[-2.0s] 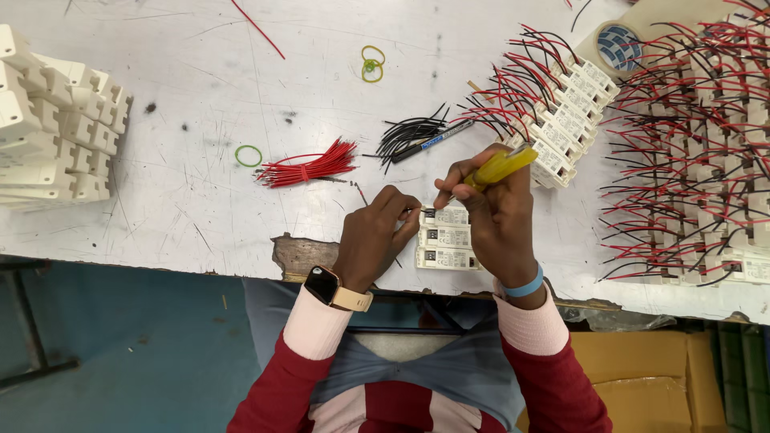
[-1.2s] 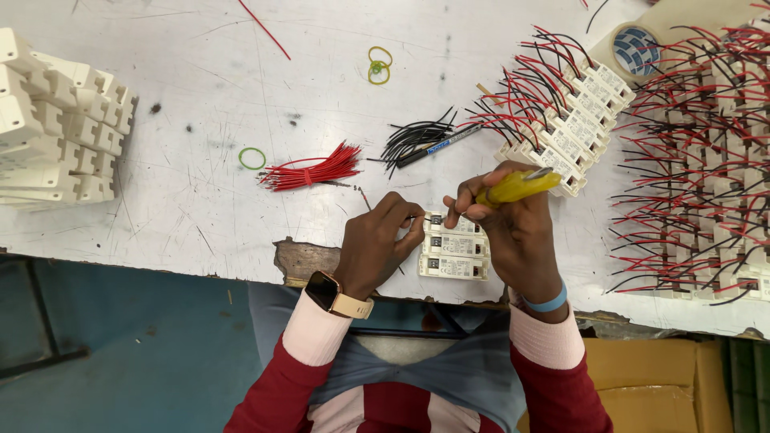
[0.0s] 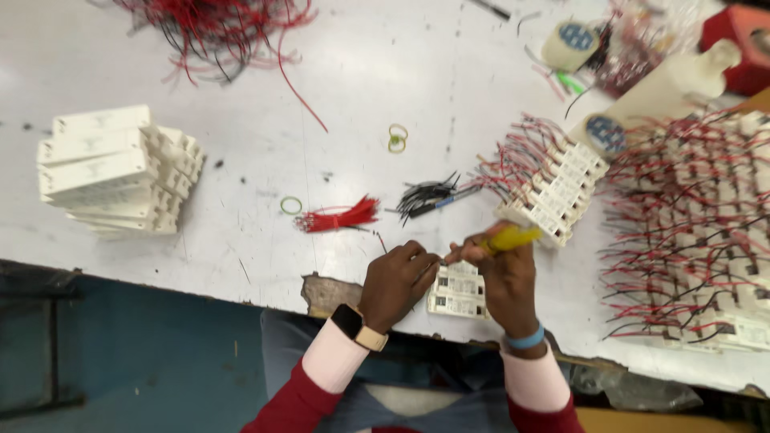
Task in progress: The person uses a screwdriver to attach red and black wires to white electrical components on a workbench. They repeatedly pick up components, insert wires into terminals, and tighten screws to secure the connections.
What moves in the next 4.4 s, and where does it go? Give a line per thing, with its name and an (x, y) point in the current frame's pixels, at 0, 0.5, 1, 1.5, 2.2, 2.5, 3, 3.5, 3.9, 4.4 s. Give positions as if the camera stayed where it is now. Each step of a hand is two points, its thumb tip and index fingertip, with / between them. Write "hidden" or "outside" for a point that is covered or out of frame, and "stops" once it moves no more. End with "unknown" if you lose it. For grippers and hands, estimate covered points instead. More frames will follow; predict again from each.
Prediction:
yellow-handled screwdriver: (488, 247) outside (483, 289) (388, 186) (462, 240) (491, 231) (525, 215) (497, 216) (492, 215) (502, 226)
bundle of red wires: (339, 219) (339, 219) (335, 207) (337, 201) (331, 199) stops
short black wire: (433, 261) (406, 266) (406, 266) (406, 266) (406, 266) (406, 266) hidden hidden hidden hidden
left hand: (435, 268)/(436, 261) (398, 209)/(407, 198) (338, 208)/(333, 186) (339, 212)/(337, 192) (402, 239)/(416, 237) (419, 235)/(422, 230) (430, 248)/(429, 243) stops
right hand: (471, 250)/(485, 234) outside (437, 299)/(422, 278) (380, 189)/(377, 178) (446, 236)/(440, 223) (450, 233)/(465, 214) (560, 173)/(521, 216) (505, 173)/(493, 219) (498, 176)/(488, 221) (504, 194)/(496, 232)

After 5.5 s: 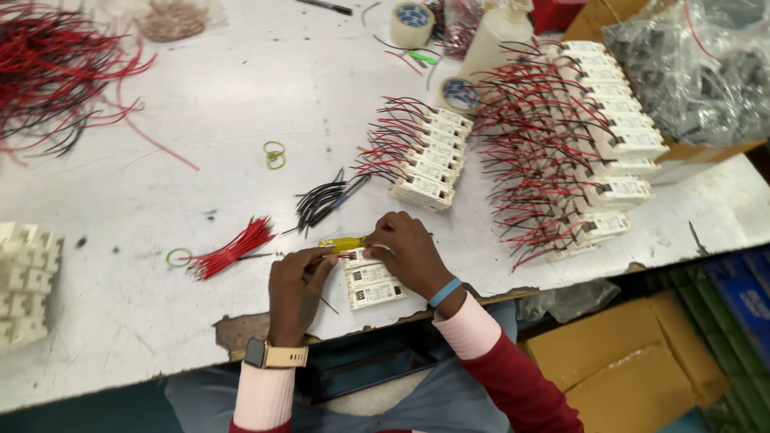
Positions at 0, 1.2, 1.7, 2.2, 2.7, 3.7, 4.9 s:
white electrical component: (365, 256) (443, 131) (438, 135) (439, 137) (440, 139) (432, 147) (432, 147)
white electrical component: (371, 275) (371, 275) (371, 275) (371, 275) (371, 275) (354, 299) (318, 326)
white electrical component: (375, 295) (375, 295) (375, 295) (375, 295) (375, 295) (365, 314) (375, 357)
bundle of red wires: (231, 251) (231, 251) (231, 251) (231, 251) (231, 251) (227, 264) (199, 319)
left hand: (334, 259)/(328, 250) (330, 255)/(325, 249) (331, 259)/(327, 252) (332, 260)/(328, 253) (333, 261)/(329, 253) (235, 273)/(223, 254) (204, 309)/(192, 288)
right hand: (366, 255)/(368, 247) (448, 147)/(450, 133) (439, 153)/(454, 137) (410, 160)/(435, 143) (415, 158)/(437, 142) (354, 333)/(347, 298) (244, 288)/(237, 285)

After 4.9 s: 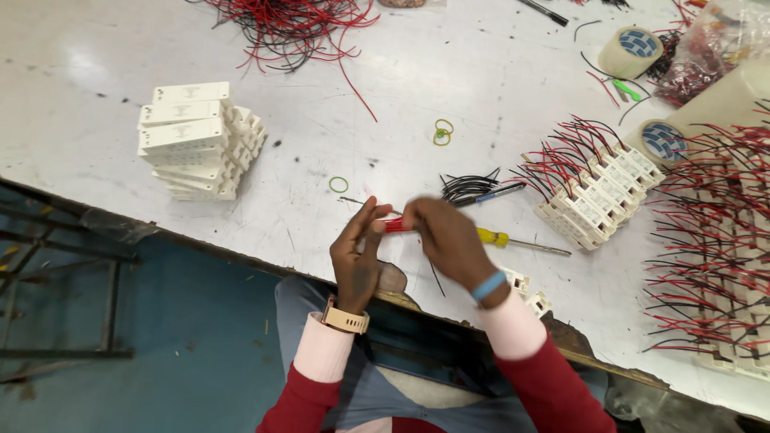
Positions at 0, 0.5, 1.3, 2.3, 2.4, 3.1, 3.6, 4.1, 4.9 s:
bunch of black wires: (468, 188) (460, 196) (456, 199) (468, 190) stops
short red wire: hidden (416, 232) (426, 231) (420, 226) (421, 225) (413, 221) (429, 216) (440, 223) (478, 262)
short black wire: hidden hidden hidden (456, 160) (454, 166) (480, 159) (449, 225) (441, 241) (439, 230)
short black wire: hidden hidden hidden hidden hidden hidden (451, 217) (445, 236) (453, 225)
left hand: (384, 222)/(378, 203) (414, 244)/(417, 241) (421, 236)/(418, 232) (417, 233)/(413, 230) (417, 233)/(413, 230) (411, 227)/(411, 222) (429, 224)/(432, 225) (435, 225)/(431, 220) (480, 266)/(481, 259)
right hand: (414, 222)/(412, 217) (445, 191)/(457, 196) (444, 188)/(457, 192) (472, 164)/(464, 159) (468, 171)/(464, 166) (478, 150)/(469, 144) (446, 212)/(444, 209) (452, 221)/(452, 214) (520, 240)/(520, 231)

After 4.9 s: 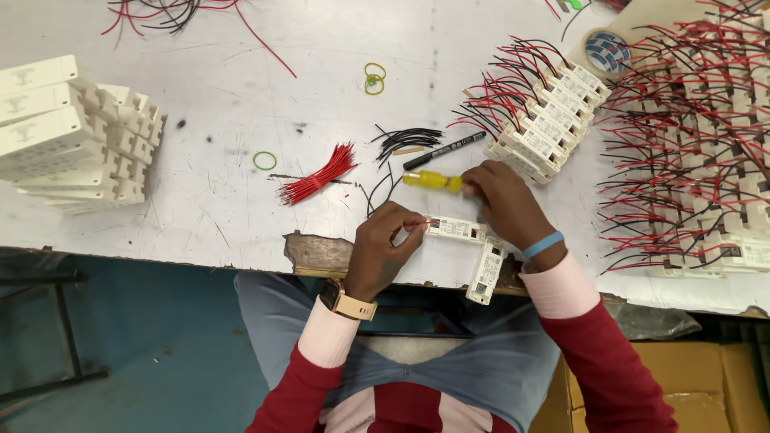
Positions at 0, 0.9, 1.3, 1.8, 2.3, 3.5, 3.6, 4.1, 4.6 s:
yellow-handled screwdriver: (457, 184) (504, 232) (510, 231) (590, 205) (471, 156) (454, 126) (453, 123) (503, 165) (583, 227)
white electrical component: (486, 272) (460, 245) (456, 244) stops
short black wire: (377, 192) (377, 192) (377, 192) (377, 192) (377, 192) (377, 192) (377, 192) (377, 192) (394, 181)
left hand: (423, 228)/(424, 220) (428, 224)/(425, 215) (419, 222)/(415, 218) (421, 226)/(414, 223) (420, 228)/(413, 223) (424, 226)/(419, 219) (422, 228)/(419, 221) (413, 220)/(408, 208) (391, 193)/(383, 193)
right hand: (465, 189)/(464, 179) (468, 255)/(483, 252) (473, 252)/(497, 257) (630, 202)/(574, 217) (512, 128)/(497, 177) (479, 137)/(479, 178) (481, 135)/(480, 177) (572, 155)/(523, 195) (656, 211)/(586, 254)

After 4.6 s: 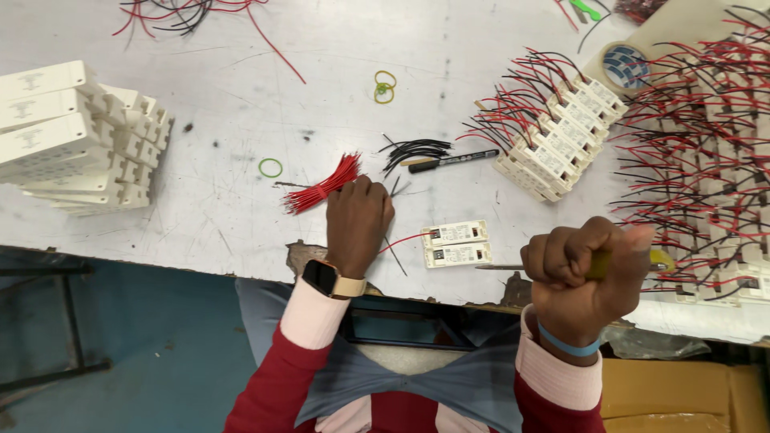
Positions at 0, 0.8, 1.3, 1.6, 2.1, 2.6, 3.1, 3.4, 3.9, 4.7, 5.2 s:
yellow-handled screwdriver: (577, 265) (513, 227) (487, 223) (488, 222) (484, 225) (483, 234) (691, 315) (742, 366) (719, 361) (499, 200) (493, 194)
short black wire: (393, 186) (418, 255) (416, 249) (413, 245) (416, 244) (416, 250) (408, 262) stops
short black wire: (390, 192) (390, 192) (390, 192) (390, 192) (390, 192) (390, 192) (386, 197) (386, 195) (445, 237) (429, 230) (427, 226)
left hand: (389, 198)/(381, 198) (418, 261)/(413, 254) (417, 259)/(409, 256) (416, 260)/(408, 257) (420, 264)/(412, 261) (422, 265)/(416, 263) (387, 202)/(382, 202) (385, 198)/(380, 194) (448, 243)/(450, 229) (428, 237)/(420, 236) (427, 234)/(420, 232)
right hand: (658, 242)/(583, 278) (562, 194)/(518, 235) (522, 189)/(495, 231) (523, 190)/(497, 235) (505, 196)/(496, 238) (495, 201)/(485, 240) (705, 242)/(630, 275) (623, 263)/(582, 292) (600, 248)/(578, 279) (486, 155)/(503, 191) (476, 156)/(493, 196)

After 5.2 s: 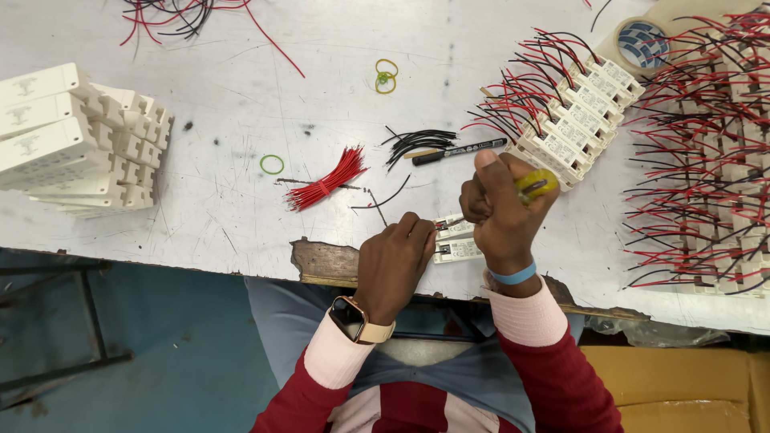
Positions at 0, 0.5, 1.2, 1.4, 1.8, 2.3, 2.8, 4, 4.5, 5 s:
yellow-handled screwdriver: (503, 198) (502, 195) (463, 184) (439, 187) (458, 188) (458, 188) (458, 188) (461, 187) (426, 192) (488, 216)
white electrical component: (461, 250) (461, 250) (461, 250) (461, 250) (467, 253) (465, 249) (448, 264) stops
bunch of black wires: (419, 142) (419, 142) (419, 142) (419, 142) (419, 142) (419, 142) (419, 142) (419, 167) (386, 180) (386, 180)
short black wire: (434, 229) (437, 225) (423, 233) (418, 235) (407, 241) (407, 241) (407, 241) (407, 241) hidden hidden
left hand: (435, 236)/(428, 234) (430, 241)/(428, 237) (439, 263)/(433, 236) (417, 251)/(418, 234) (386, 214)/(383, 212) (384, 213)/(375, 212) (394, 271)/(412, 249) (411, 153)/(414, 140) (322, 202)/(309, 179) (319, 198)/(307, 179)
right hand: (485, 157)/(504, 199) (480, 156)/(502, 200) (422, 183)/(439, 179) (411, 191)/(418, 168) (453, 271)/(456, 219) (456, 260)/(457, 232) (479, 239)/(475, 222) (486, 209)/(483, 205) (413, 180)/(410, 169) (369, 160)/(357, 161)

